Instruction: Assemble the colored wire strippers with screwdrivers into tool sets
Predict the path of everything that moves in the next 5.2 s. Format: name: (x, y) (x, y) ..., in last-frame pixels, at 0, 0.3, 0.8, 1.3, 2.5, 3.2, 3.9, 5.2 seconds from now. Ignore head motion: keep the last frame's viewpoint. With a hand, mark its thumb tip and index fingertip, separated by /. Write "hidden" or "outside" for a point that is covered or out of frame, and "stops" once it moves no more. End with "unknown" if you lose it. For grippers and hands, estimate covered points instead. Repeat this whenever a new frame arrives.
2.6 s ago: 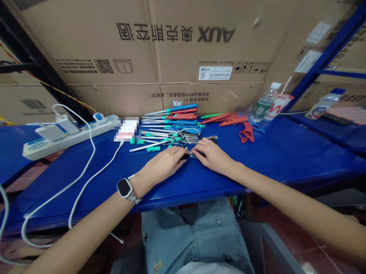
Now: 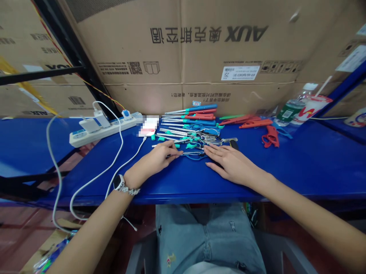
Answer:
left hand: (180, 154)/(182, 158) (181, 153)/(185, 155) (193, 153)/(194, 154) (197, 151)/(196, 155) (194, 151)/(193, 152) (195, 150)/(193, 152) (191, 151)/(195, 152) (191, 151)/(194, 152)
right hand: (207, 164)/(201, 150) (208, 162)/(201, 150) (208, 162)/(202, 150) (209, 161)/(200, 150) (201, 151)/(202, 154) (200, 150)/(201, 153) (204, 149)/(202, 153) (204, 150)/(203, 154)

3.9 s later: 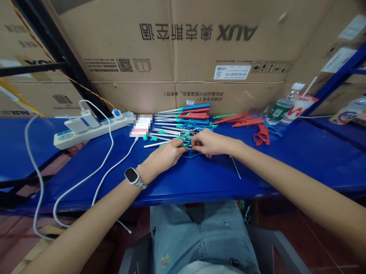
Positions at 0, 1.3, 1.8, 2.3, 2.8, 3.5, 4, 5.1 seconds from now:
left hand: (183, 151)/(188, 152) (184, 151)/(187, 152) (179, 154)/(185, 151) (179, 155)/(188, 149) (181, 156)/(186, 155) (179, 155)/(184, 157) stops

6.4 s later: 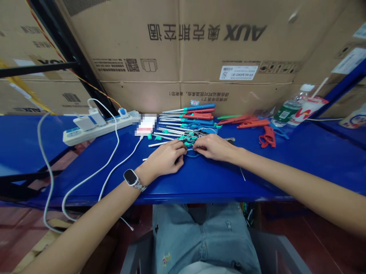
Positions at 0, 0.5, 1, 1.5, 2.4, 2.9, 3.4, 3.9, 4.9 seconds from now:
small green plastic trigger: hidden hidden hidden hidden (189, 142) (190, 139) (200, 140) (195, 171) (195, 171)
left hand: (182, 156)/(186, 158) (191, 158)/(187, 154) (189, 155)/(190, 153) (183, 151)/(188, 153) (179, 143)/(185, 141) (180, 141)/(184, 136) (202, 142)/(202, 140) (197, 139)/(198, 141) (178, 148)/(183, 150)
right hand: (198, 149)/(194, 153) (198, 149)/(196, 152) (197, 147)/(195, 151) (198, 150)/(198, 152) (195, 141)/(192, 141) (196, 142)/(196, 144) (201, 139)/(202, 140) (196, 144)/(196, 146) (188, 156)/(185, 151)

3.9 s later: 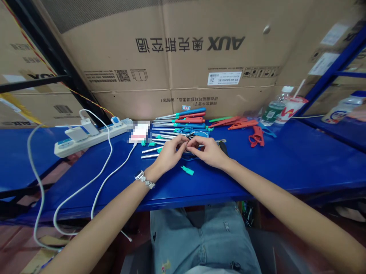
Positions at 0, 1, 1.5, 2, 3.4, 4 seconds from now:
small green plastic trigger: (187, 170) (187, 170) (187, 170) (184, 164) (192, 145) (191, 152)
left hand: (189, 143)/(190, 145) (171, 153)/(177, 154) (173, 155)/(179, 151) (181, 155)/(187, 153) (195, 148)/(194, 142) (186, 151)/(189, 151)
right hand: (188, 148)/(188, 150) (181, 160)/(179, 156) (183, 156)/(180, 151) (187, 168)/(192, 169) (195, 142)/(200, 152) (197, 149)/(197, 149)

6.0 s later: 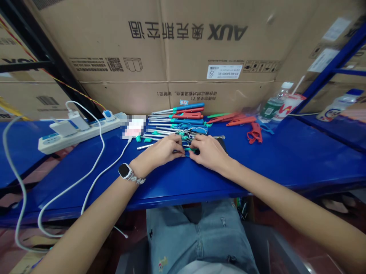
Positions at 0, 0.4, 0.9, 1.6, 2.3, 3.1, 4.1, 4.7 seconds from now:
blue plastic handle cover: hidden hidden hidden hidden hidden hidden (189, 125) (199, 141)
left hand: (185, 154)/(185, 156) (184, 155)/(184, 158) (190, 158)/(186, 150) (189, 160)/(187, 147) (188, 157)/(186, 146) (146, 140)/(154, 139) (182, 128)/(182, 125) (186, 137)/(185, 140)
right hand: (190, 150)/(192, 152) (189, 151)/(193, 155) (189, 152)/(191, 152) (197, 150)/(193, 150) (199, 158)/(196, 151) (167, 136)/(163, 140) (196, 127)/(196, 126) (194, 145)/(191, 140)

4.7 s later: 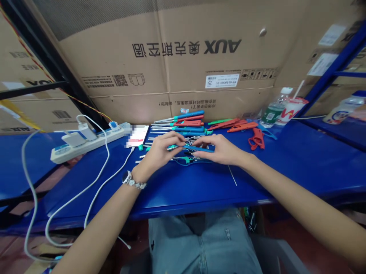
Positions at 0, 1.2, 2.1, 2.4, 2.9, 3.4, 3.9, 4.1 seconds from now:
blue lighter body with long metal tube: (185, 161) (185, 161) (188, 161) (188, 162) (189, 165) (187, 162) (187, 149) (180, 152)
small green plastic trigger: (186, 160) (186, 160) (190, 160) (189, 161) (190, 164) (189, 162) (188, 149) hidden
blue plastic handle cover: (198, 150) (190, 160) (194, 159) (194, 160) (195, 164) (195, 163) (194, 152) (184, 159)
left hand: (186, 146)/(184, 149) (169, 153)/(177, 152) (191, 168)/(189, 158) (190, 168)/(187, 160) (191, 172)/(190, 161) (182, 145)/(171, 151) (186, 138)/(182, 155) (183, 133)/(188, 141)
right hand: (194, 153)/(191, 149) (194, 164)/(189, 157) (193, 164)/(191, 157) (193, 164)/(192, 158) (195, 171)/(193, 161) (192, 169)/(190, 162) (191, 157)/(191, 151) (177, 159)/(179, 152)

